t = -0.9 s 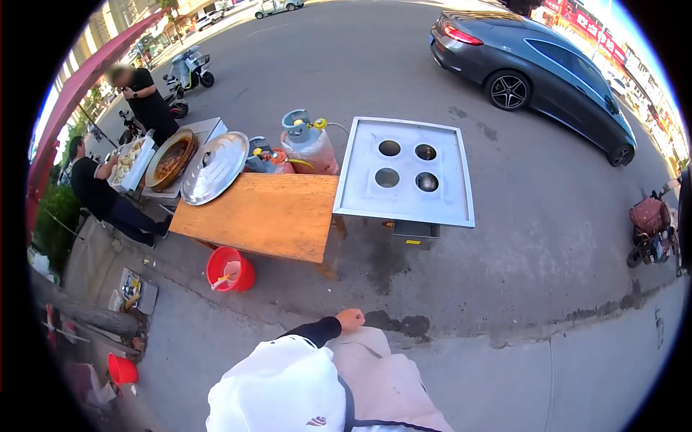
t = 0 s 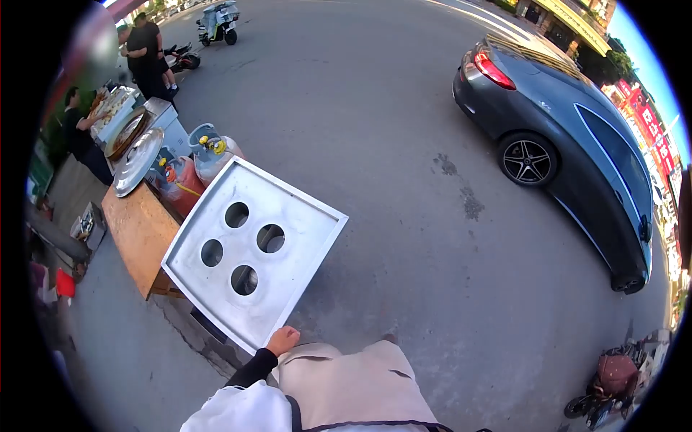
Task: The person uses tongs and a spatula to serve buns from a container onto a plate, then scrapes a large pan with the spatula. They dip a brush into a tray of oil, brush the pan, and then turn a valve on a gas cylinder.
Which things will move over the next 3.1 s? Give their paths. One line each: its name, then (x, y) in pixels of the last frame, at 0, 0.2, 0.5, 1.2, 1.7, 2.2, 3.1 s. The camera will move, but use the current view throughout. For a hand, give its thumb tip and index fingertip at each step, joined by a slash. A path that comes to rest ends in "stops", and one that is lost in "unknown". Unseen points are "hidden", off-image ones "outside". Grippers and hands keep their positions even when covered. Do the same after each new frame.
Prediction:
left hand: (298, 336)/(296, 336) (316, 318)/(315, 320) (332, 279)/(332, 284) (382, 219)/(387, 221) (345, 174)/(351, 170) (357, 113)/(362, 113) (330, 104)/(333, 107)
right hand: (437, 414)/(434, 417) (505, 286)/(504, 292) (458, 156)/(462, 167) (348, 92)/(350, 94) (236, 107)/(237, 110) (205, 149)/(204, 146) (210, 139)/(205, 146)

